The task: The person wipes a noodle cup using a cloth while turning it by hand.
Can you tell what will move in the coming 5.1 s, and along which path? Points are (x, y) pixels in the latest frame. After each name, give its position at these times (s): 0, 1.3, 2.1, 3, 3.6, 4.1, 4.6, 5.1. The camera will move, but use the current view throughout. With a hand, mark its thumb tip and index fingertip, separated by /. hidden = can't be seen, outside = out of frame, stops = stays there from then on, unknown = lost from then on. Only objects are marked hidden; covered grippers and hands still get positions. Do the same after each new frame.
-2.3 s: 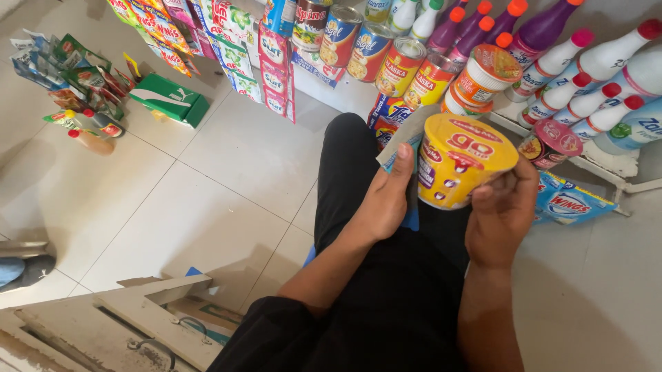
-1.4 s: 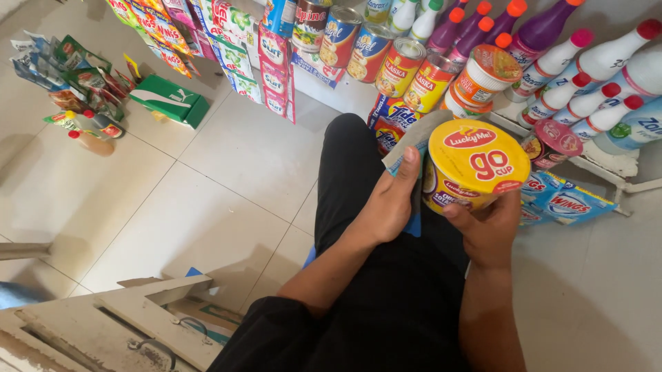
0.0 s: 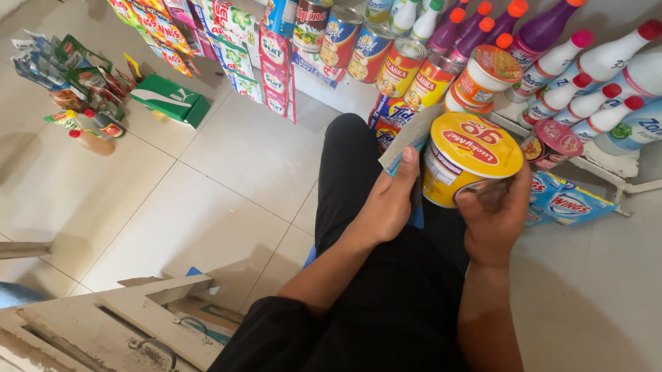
yellow noodle cup: (469, 160) (468, 157) (464, 177) (459, 181) (459, 178) (471, 170) (471, 170) (461, 182)
right hand: (463, 194)/(509, 146) (485, 181)/(512, 151) (464, 210)/(489, 165) (454, 216)/(477, 162) (453, 212)/(475, 158) (497, 189)/(513, 146) (496, 186)/(514, 147) (497, 201)/(492, 150)

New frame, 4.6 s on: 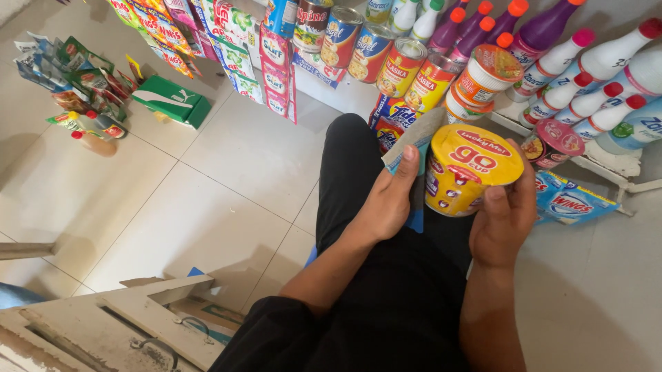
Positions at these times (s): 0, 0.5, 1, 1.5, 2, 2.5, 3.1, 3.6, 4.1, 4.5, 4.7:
yellow noodle cup: (471, 169) (460, 182) (467, 183) (466, 165) (465, 177) (470, 164) (467, 163) (458, 165) (456, 171) (452, 183) (460, 187)
grey and blue cloth: (413, 137) (413, 137) (417, 138) (406, 139) (407, 140) (407, 140) (407, 140) (402, 137) (399, 139) (430, 151) (442, 159)
left hand: (409, 148)/(437, 136) (406, 147)/(439, 137) (411, 149)/(446, 146) (409, 147)/(434, 131) (410, 148)/(441, 138) (411, 149)/(440, 139) (410, 148)/(441, 136) (406, 147)/(436, 136) (403, 147)/(431, 134) (416, 149)/(432, 122) (443, 173)/(454, 140)
right hand: (496, 186)/(513, 147) (497, 201)/(492, 150) (505, 196)/(501, 150) (480, 194)/(505, 156) (487, 201)/(487, 154) (446, 193)/(493, 144) (480, 180)/(501, 145) (460, 193)/(495, 149) (439, 213)/(475, 153) (425, 215)/(470, 147) (431, 207)/(474, 145)

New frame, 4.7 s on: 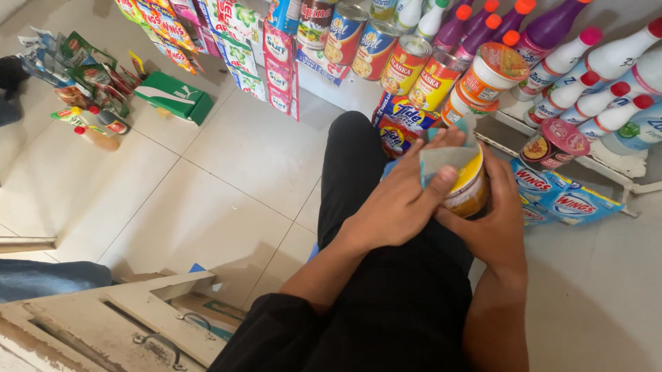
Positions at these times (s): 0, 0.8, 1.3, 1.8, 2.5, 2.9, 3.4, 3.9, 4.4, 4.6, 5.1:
yellow noodle cup: (464, 186) (465, 186) (468, 186) (472, 182) (470, 178) (470, 178) (470, 176) (478, 173) (475, 174) (471, 176) (471, 180)
grey and blue cloth: (447, 157) (439, 158) (443, 157) (446, 161) (433, 152) (433, 151) (433, 152) (438, 152) (436, 149) (432, 148) (437, 152)
left hand: (447, 171)/(459, 138) (457, 175)/(467, 146) (451, 174)/(464, 141) (453, 175)/(465, 149) (441, 160)/(454, 136) (439, 160)/(455, 137) (438, 161)/(455, 141) (441, 162)/(458, 139) (439, 157)/(457, 137) (435, 155)/(456, 134) (444, 165)/(460, 139)
right hand: (434, 205)/(479, 143) (437, 203)/(481, 144) (437, 204)/(487, 145) (440, 196)/(494, 144) (432, 202)/(500, 147) (435, 201)/(503, 146) (437, 200)/(504, 145) (442, 192)/(512, 143) (440, 196)/(509, 145) (437, 202)/(506, 148) (437, 203)/(504, 149)

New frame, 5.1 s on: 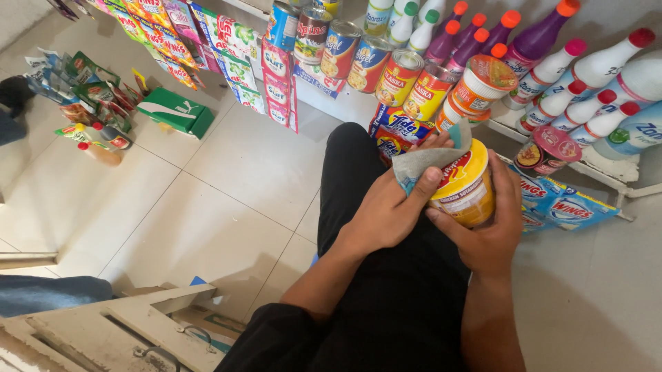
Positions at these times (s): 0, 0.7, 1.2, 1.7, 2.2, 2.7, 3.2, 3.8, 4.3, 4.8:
yellow noodle cup: (463, 186) (469, 182) (465, 185) (457, 190) (455, 193) (480, 180) (466, 188) (459, 184) (482, 172) (495, 162)
grey and blue cloth: (428, 159) (434, 167) (436, 172) (435, 166) (430, 162) (432, 162) (437, 171) (422, 155) (411, 156) (423, 166)
left hand: (435, 172)/(450, 147) (440, 180)/(452, 156) (443, 184)/(462, 166) (440, 179)/(457, 159) (435, 172)/(455, 154) (438, 174)/(455, 152) (443, 186)/(460, 161) (430, 164)/(446, 138) (421, 164)/(445, 150) (441, 177)/(452, 144)
right hand: (431, 209)/(493, 155) (436, 197)/(499, 151) (438, 194)/(492, 148) (428, 205)/(473, 155) (425, 210)/(477, 160) (444, 199)/(515, 165) (438, 193)/(493, 152) (429, 204)/(492, 164) (454, 211)/(521, 171) (460, 197)/(535, 176)

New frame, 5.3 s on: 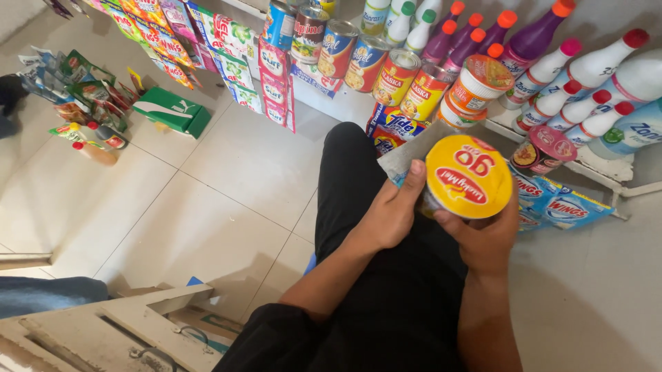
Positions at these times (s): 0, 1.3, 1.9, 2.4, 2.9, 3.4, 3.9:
yellow noodle cup: (467, 178) (497, 159) (497, 164) (496, 169) (476, 179) (465, 182) (466, 178)
grey and blue cloth: (409, 154) (427, 165) (425, 160) (437, 165) (418, 156) (411, 153) (411, 151)
left hand: (417, 161)/(442, 154) (439, 198)/(452, 160) (436, 184)/(453, 181) (452, 185)/(457, 143) (431, 173)/(445, 147) (420, 166)/(440, 150) (422, 163)/(441, 148)
right hand: (438, 211)/(483, 160) (491, 192)/(499, 151) (490, 196)/(512, 154) (456, 194)/(526, 155) (451, 214)/(497, 152) (442, 221)/(481, 159) (443, 213)/(481, 158)

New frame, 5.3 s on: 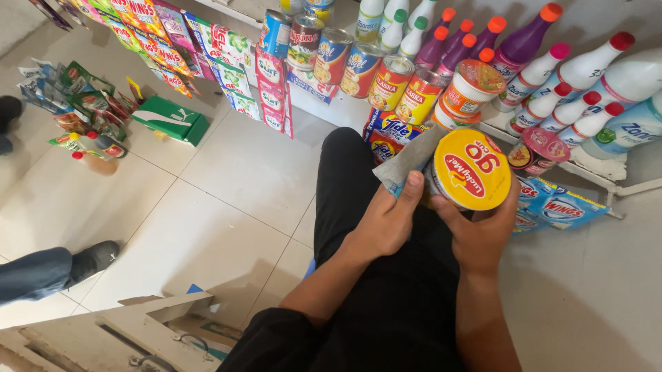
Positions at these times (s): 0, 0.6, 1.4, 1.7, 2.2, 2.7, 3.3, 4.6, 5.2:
yellow noodle cup: (469, 170) (451, 176) (470, 170) (480, 166) (459, 168) (468, 167) (473, 167) (458, 166) (450, 182)
grey and blue cloth: (405, 161) (393, 152) (404, 159) (411, 161) (393, 152) (400, 158) (402, 160) (391, 151) (392, 150)
left hand: (417, 172)/(432, 151) (400, 164)/(420, 149) (413, 171)/(429, 148) (421, 175)/(438, 146) (401, 166)/(424, 147) (408, 170)/(429, 146) (414, 173)/(432, 150) (401, 166)/(424, 147) (395, 163)/(424, 152)
right hand: (435, 198)/(493, 157) (427, 217)/(473, 170) (443, 206)/(502, 166) (449, 198)/(515, 167) (436, 212)/(502, 159) (439, 205)/(499, 170) (440, 205)/(505, 171) (434, 210)/(500, 173) (428, 226)/(479, 163)

